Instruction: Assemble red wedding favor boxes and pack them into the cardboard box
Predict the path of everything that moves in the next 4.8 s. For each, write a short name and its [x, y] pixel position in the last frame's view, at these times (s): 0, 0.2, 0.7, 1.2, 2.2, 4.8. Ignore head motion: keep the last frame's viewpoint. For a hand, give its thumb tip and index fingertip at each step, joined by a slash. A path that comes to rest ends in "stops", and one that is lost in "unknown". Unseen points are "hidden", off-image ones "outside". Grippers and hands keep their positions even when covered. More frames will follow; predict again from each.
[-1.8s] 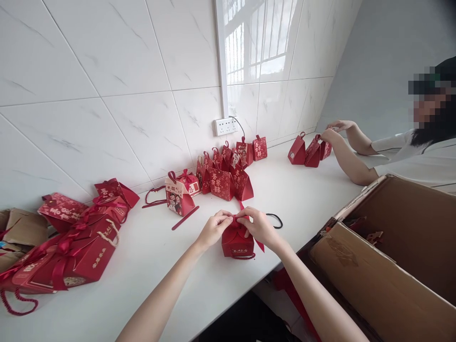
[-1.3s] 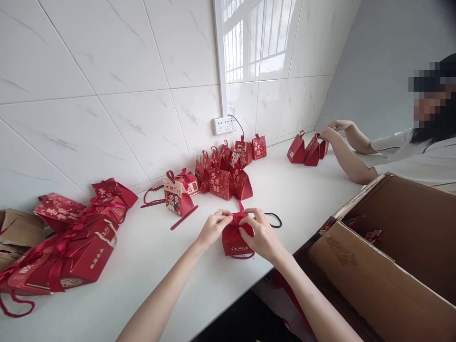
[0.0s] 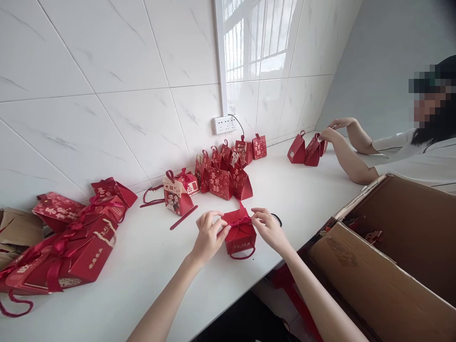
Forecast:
right hand: [254, 219]/[250, 227] [255, 219]/[252, 227] [236, 226]/[234, 224] [232, 212]/[232, 214] [241, 217]/[245, 218] unknown

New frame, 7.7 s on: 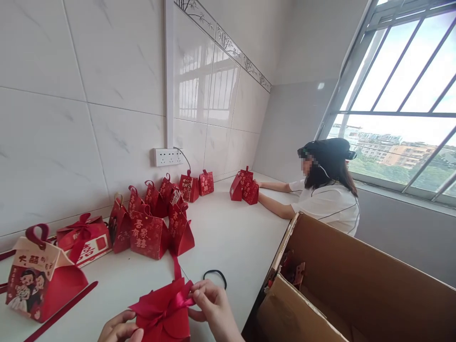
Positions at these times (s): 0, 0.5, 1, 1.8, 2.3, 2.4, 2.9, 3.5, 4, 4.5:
red favor box with satin bow and cord handles: [165, 318] [164, 315] [163, 339] [165, 334] [161, 340] [165, 328] [168, 333] outside [169, 339] outside
right hand: [196, 289]/[191, 305] [205, 269]/[197, 281] [146, 310]/[150, 299] [179, 333]/[195, 328] [185, 305]/[196, 318] [186, 304]/[196, 316] [195, 303]/[202, 319] [146, 318]/[153, 304] [166, 272]/[169, 274] [183, 321]/[198, 333]

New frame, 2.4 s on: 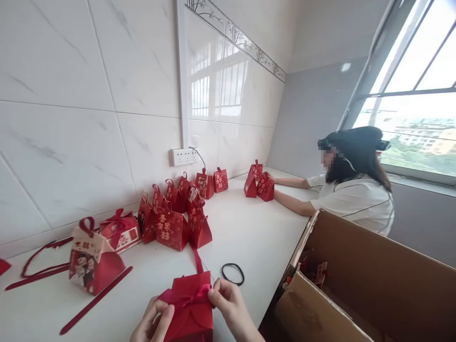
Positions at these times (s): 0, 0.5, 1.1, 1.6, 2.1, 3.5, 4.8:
red favor box with satin bow and cord handles: [192, 308] [194, 312] [193, 328] [195, 318] [194, 324] [200, 324] [203, 331]
left hand: [173, 302]/[167, 320] [177, 304]/[173, 323] [178, 311]/[175, 321] [177, 312]/[172, 329] [178, 306]/[170, 329] [179, 302]/[167, 328] [201, 308]/[191, 286]
right hand: [209, 290]/[218, 302] [216, 289]/[223, 305] [175, 298]/[180, 286] [190, 260]/[193, 262] [207, 304]/[221, 316] [186, 281]/[187, 283] [224, 295]/[222, 291]

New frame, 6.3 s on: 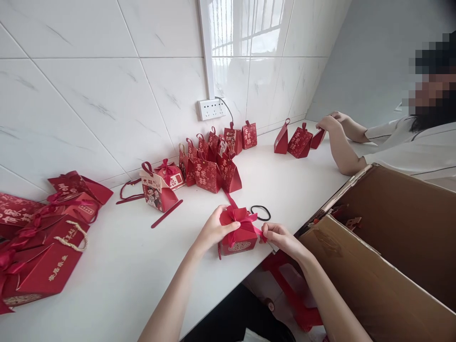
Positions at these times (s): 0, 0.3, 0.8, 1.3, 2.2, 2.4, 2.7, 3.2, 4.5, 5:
red favor box with satin bow and cord handles: [237, 233] [231, 231] [231, 230] [231, 229] [231, 226] [229, 223] stops
left hand: [240, 222]/[233, 209] [236, 225]/[237, 207] [236, 222]/[238, 207] [236, 218]/[236, 203] [219, 220]/[215, 231] [218, 217]/[216, 225] [215, 212]/[214, 220] [211, 201]/[207, 221] [217, 213]/[205, 225] [217, 215]/[206, 226]
right hand: [261, 230]/[266, 238] [263, 221]/[265, 233] [249, 223]/[256, 236] [261, 204]/[262, 218] [239, 206]/[244, 216] [241, 208]/[248, 220] [239, 208]/[247, 219] [238, 208]/[244, 217] [242, 206]/[248, 218] [245, 206]/[254, 217]

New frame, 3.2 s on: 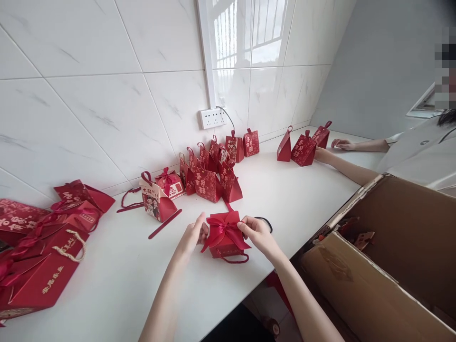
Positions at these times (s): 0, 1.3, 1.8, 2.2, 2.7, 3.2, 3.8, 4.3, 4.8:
left hand: [208, 214]/[205, 235] [214, 227]/[203, 239] [215, 229]/[204, 240] [212, 226]/[209, 240] [213, 213]/[208, 209] [225, 219]/[212, 210] [228, 232]/[216, 217] [224, 230]/[218, 216] [219, 240]/[220, 222]
right hand: [236, 222]/[243, 232] [241, 220]/[247, 233] [244, 220]/[254, 231] [250, 219]/[251, 234] [243, 226]/[250, 241] [242, 232]/[251, 248] [243, 239]/[252, 254] [243, 242]/[251, 256] [245, 262]/[249, 238]

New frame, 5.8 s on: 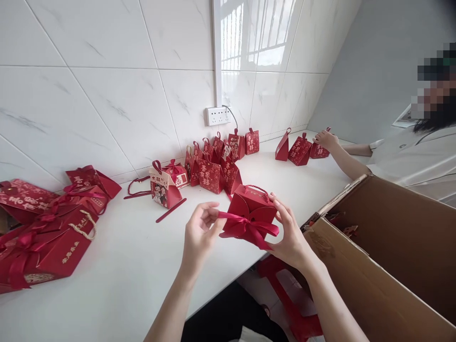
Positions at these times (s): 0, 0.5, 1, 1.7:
red favor box with satin bow and cord handles: [250, 218] [256, 219] [260, 221] [303, 235]
left hand: [225, 215]/[219, 211] [231, 221]/[230, 222] [238, 213]/[239, 222] [287, 216]/[287, 219]
right hand: [257, 233]/[273, 201] [262, 236]/[279, 202] [266, 239]/[282, 202] [308, 267]/[333, 213]

